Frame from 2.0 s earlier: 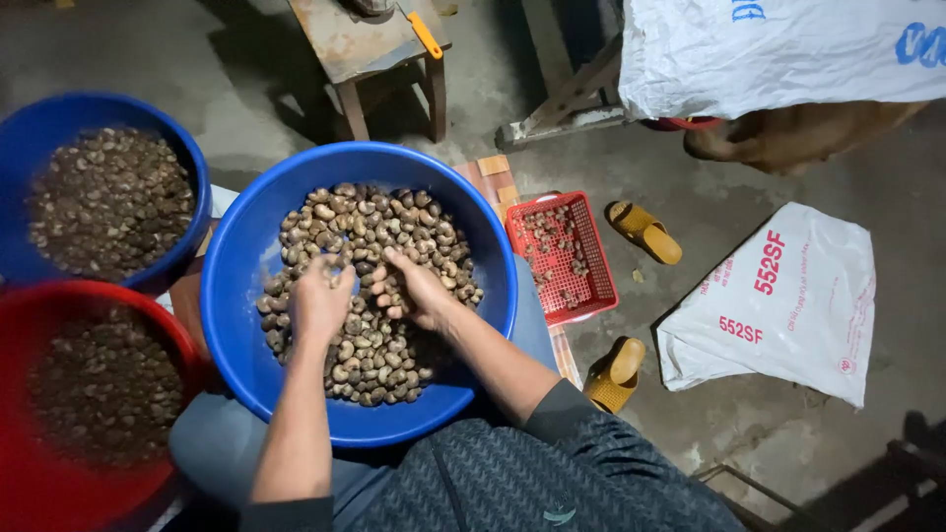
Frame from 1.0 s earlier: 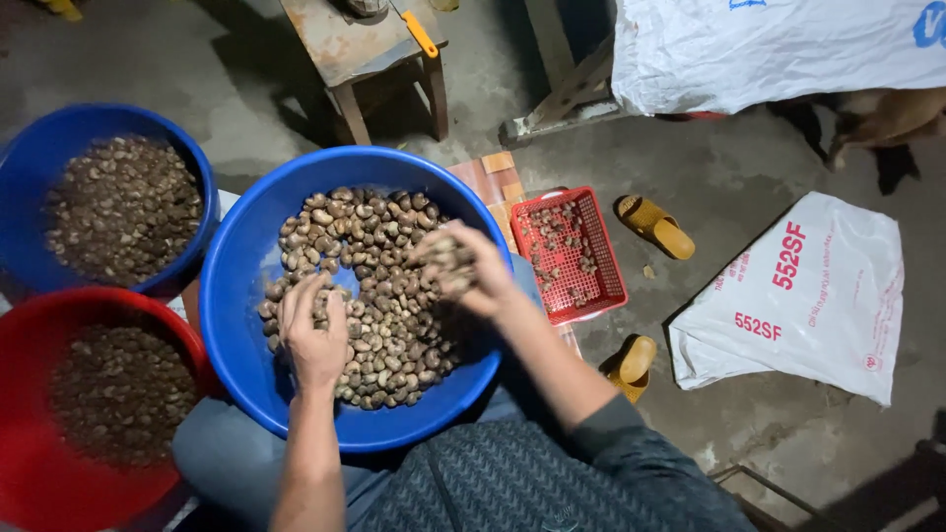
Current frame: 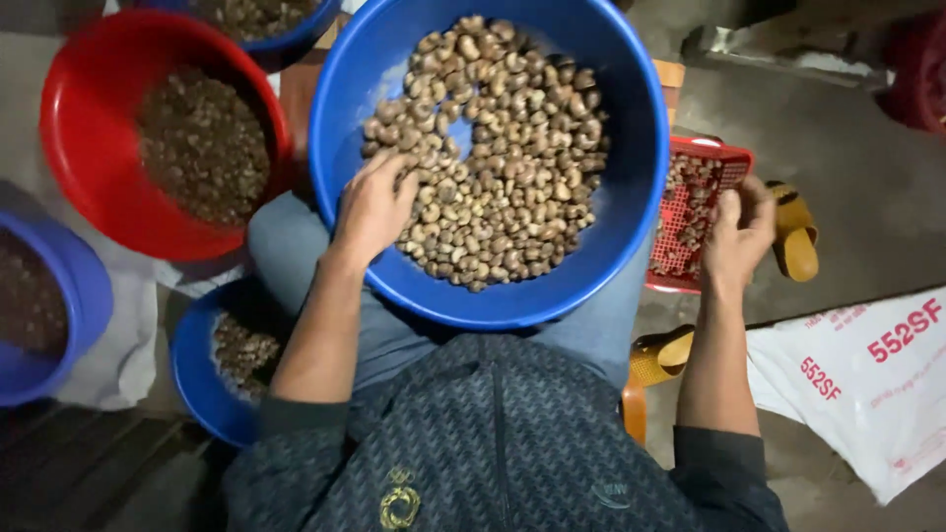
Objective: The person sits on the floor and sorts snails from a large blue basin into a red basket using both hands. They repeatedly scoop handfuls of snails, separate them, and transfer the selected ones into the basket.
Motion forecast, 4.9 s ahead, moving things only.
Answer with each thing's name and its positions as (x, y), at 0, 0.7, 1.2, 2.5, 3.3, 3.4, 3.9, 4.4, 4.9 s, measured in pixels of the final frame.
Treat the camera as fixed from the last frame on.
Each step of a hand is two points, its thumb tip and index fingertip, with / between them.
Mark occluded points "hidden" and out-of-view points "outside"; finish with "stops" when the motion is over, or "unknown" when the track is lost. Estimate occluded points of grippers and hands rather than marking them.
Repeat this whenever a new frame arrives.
handful of brown snails: hidden hidden (543, 164) (529, 170) (518, 187) (528, 183) (521, 177) (506, 179) (569, 159)
left hand: (416, 177)/(418, 164) (419, 169)/(420, 175) (454, 146)/(454, 146) (431, 170)/(424, 157) (440, 149)/(436, 163) (437, 171)/(427, 164) (442, 166)/(433, 168) (430, 134)/(429, 139) (466, 176)/(459, 172)
right hand: (729, 192)/(742, 178) (457, 170)/(466, 154) (550, 126)/(548, 127) (545, 139)/(527, 144) (507, 139)/(511, 158) (521, 133)/(517, 155) (495, 154)/(501, 149) (477, 177)/(489, 165) (593, 105)/(573, 135)

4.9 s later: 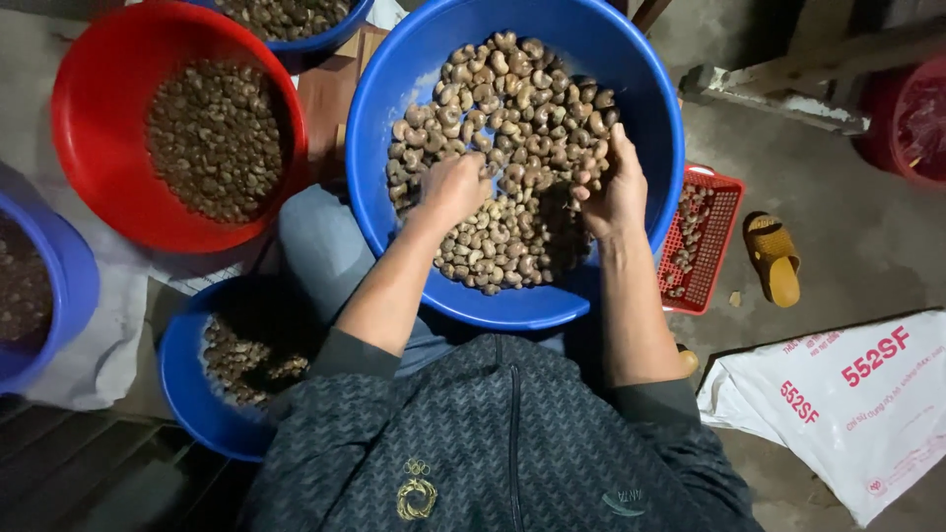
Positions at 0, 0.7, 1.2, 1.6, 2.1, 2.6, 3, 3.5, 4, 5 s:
handful of brown snails: (596, 174) (531, 204) (543, 208) (528, 198) (522, 197) (509, 205) (512, 206) (508, 199) (482, 195) (719, 241)
left hand: (485, 185)/(478, 181) (489, 153)/(487, 148) (471, 150)/(464, 160) (462, 196)/(449, 187) (452, 195)/(445, 187) (445, 193)/(432, 187) (479, 167)/(476, 170) (457, 135)/(463, 143) (484, 162)/(491, 166) (438, 152)/(448, 142)
right hand: (623, 125)/(601, 152) (510, 206)/(519, 200) (535, 177)/(529, 178) (527, 148)/(523, 180) (497, 185)/(499, 182) (496, 198)/(497, 188) (506, 193)/(503, 192) (488, 183)/(489, 194) (494, 147)/(482, 173) (775, 209)/(738, 211)

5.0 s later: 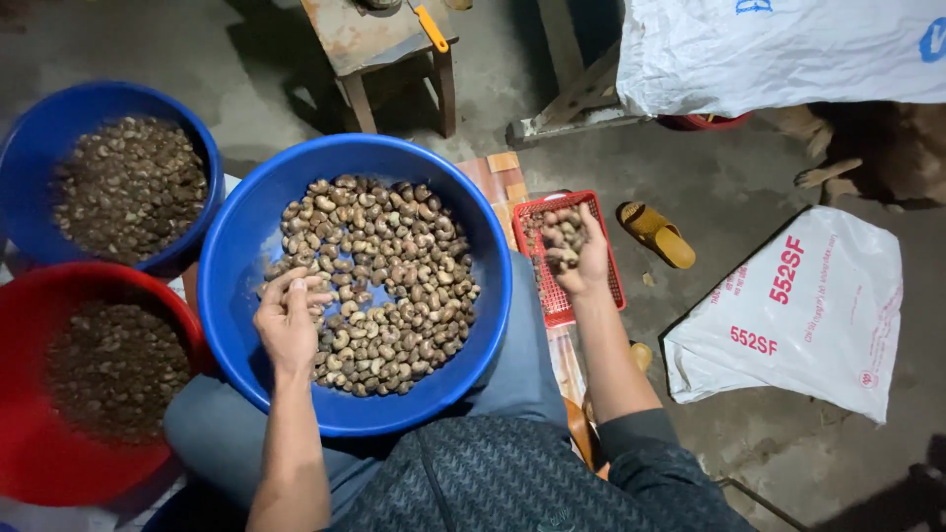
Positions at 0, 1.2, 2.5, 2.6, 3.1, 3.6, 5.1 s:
left hand: (296, 283)/(302, 272) (330, 305)/(316, 289) (327, 304)/(313, 289) (327, 302)/(314, 288) (365, 322)/(369, 302) (376, 312)/(383, 288) (360, 316)/(353, 296)
right hand: (585, 199)/(563, 212) (353, 296)/(340, 252) (414, 288)/(410, 285) (418, 287)/(414, 283) (429, 289)/(422, 284) (423, 298)/(413, 288) (412, 285)/(410, 279)

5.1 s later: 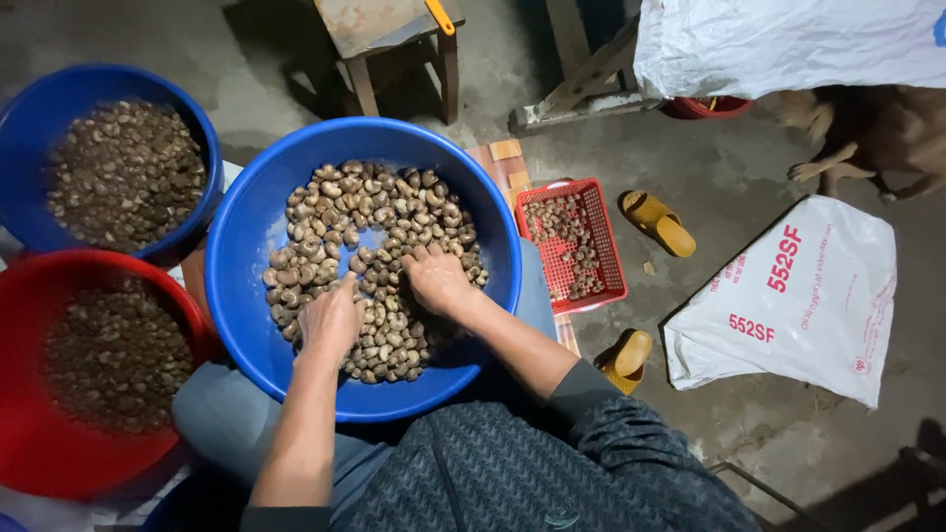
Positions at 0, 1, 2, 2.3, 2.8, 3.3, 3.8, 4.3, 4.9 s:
handful of brown snails: hidden hidden (473, 243) (438, 231) (438, 240) (420, 234) (394, 227) (384, 234) (408, 251)
left hand: (364, 306)/(356, 286) (364, 301)/(351, 302) (357, 294)/(358, 294) (340, 282)/(339, 282) (305, 259)/(300, 260) (317, 240)/(310, 243) (307, 237)/(312, 222) (311, 246)/(309, 229) (321, 228)/(321, 235)
right hand: (417, 276)/(414, 270) (407, 253)/(402, 222) (448, 247)/(454, 237) (415, 236)/(417, 222) (419, 246)/(422, 231) (410, 200)/(398, 221) (363, 228)/(369, 220) (351, 236)/(358, 224) (385, 223)/(392, 240)

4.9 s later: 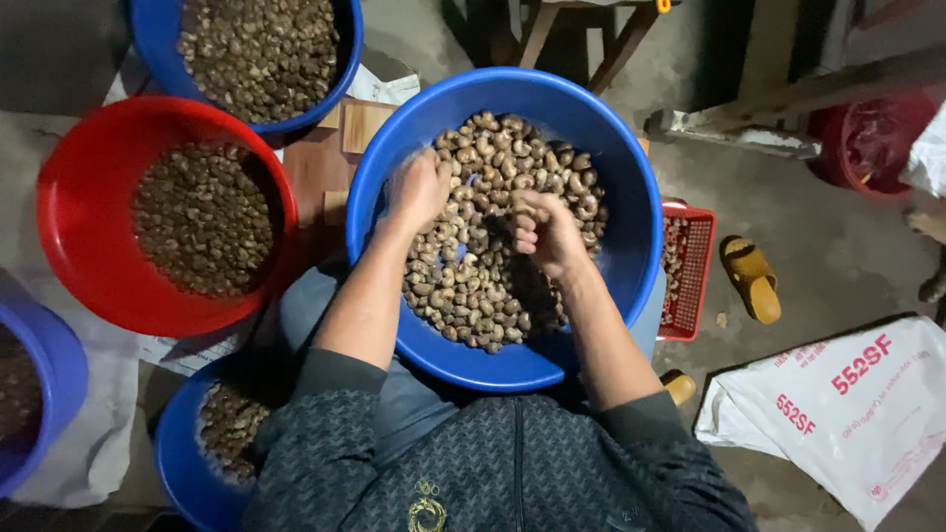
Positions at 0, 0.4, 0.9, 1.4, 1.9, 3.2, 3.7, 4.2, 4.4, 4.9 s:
handful of brown snails: (535, 226) (538, 207) (508, 200) (541, 215) (510, 207) (492, 220) (479, 224) (618, 218) (722, 244) (671, 312)
left hand: (445, 168)/(439, 174) (427, 136)/(453, 149) (434, 170)/(442, 169) (436, 184)/(432, 176) (435, 194)/(425, 179) (433, 150)/(438, 164) (493, 217)/(492, 214) (475, 201)/(475, 198) (472, 205)/(474, 204) (464, 210)/(467, 208)
right hand: (525, 190)/(522, 208) (533, 172)/(526, 190) (478, 189)/(498, 183) (545, 183)/(527, 185) (483, 195)/(490, 179) (483, 188)/(482, 195) (500, 177)/(463, 192) (636, 170)/(612, 179) (766, 209)/(732, 207) (684, 289)/(674, 294)

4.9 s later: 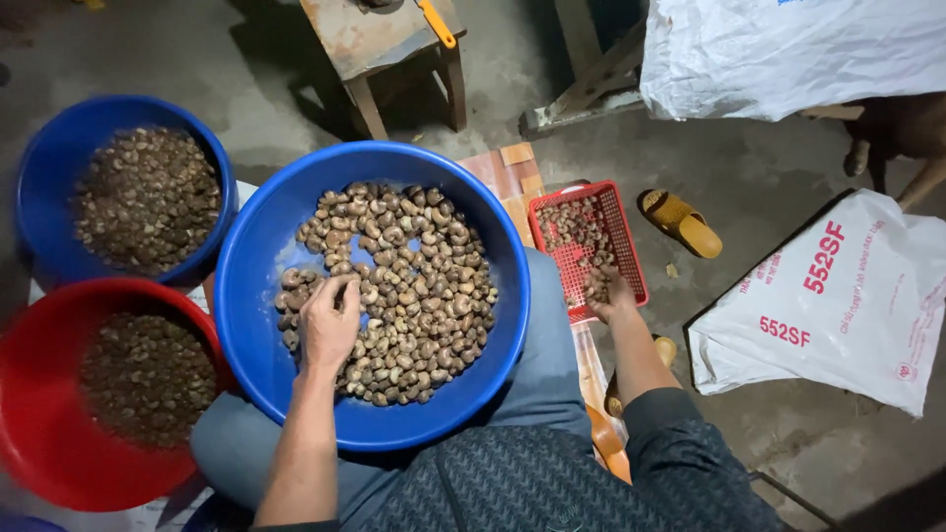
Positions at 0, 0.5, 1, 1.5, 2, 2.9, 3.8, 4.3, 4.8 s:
left hand: (351, 285)/(355, 282) (352, 282)/(355, 280) (338, 284)/(339, 284) (332, 267)/(339, 235) (336, 296)/(327, 273) (338, 264)/(337, 260) (306, 249)/(321, 239) (304, 265)/(312, 256) (294, 260)/(307, 260)
right hand: (603, 262)/(597, 271) (600, 216)/(640, 220) (364, 256)/(362, 213) (401, 333)/(395, 288) (396, 244)/(392, 233) (392, 219)/(395, 221) (357, 241)/(349, 232) (336, 252)/(339, 243) (333, 256)/(347, 248)

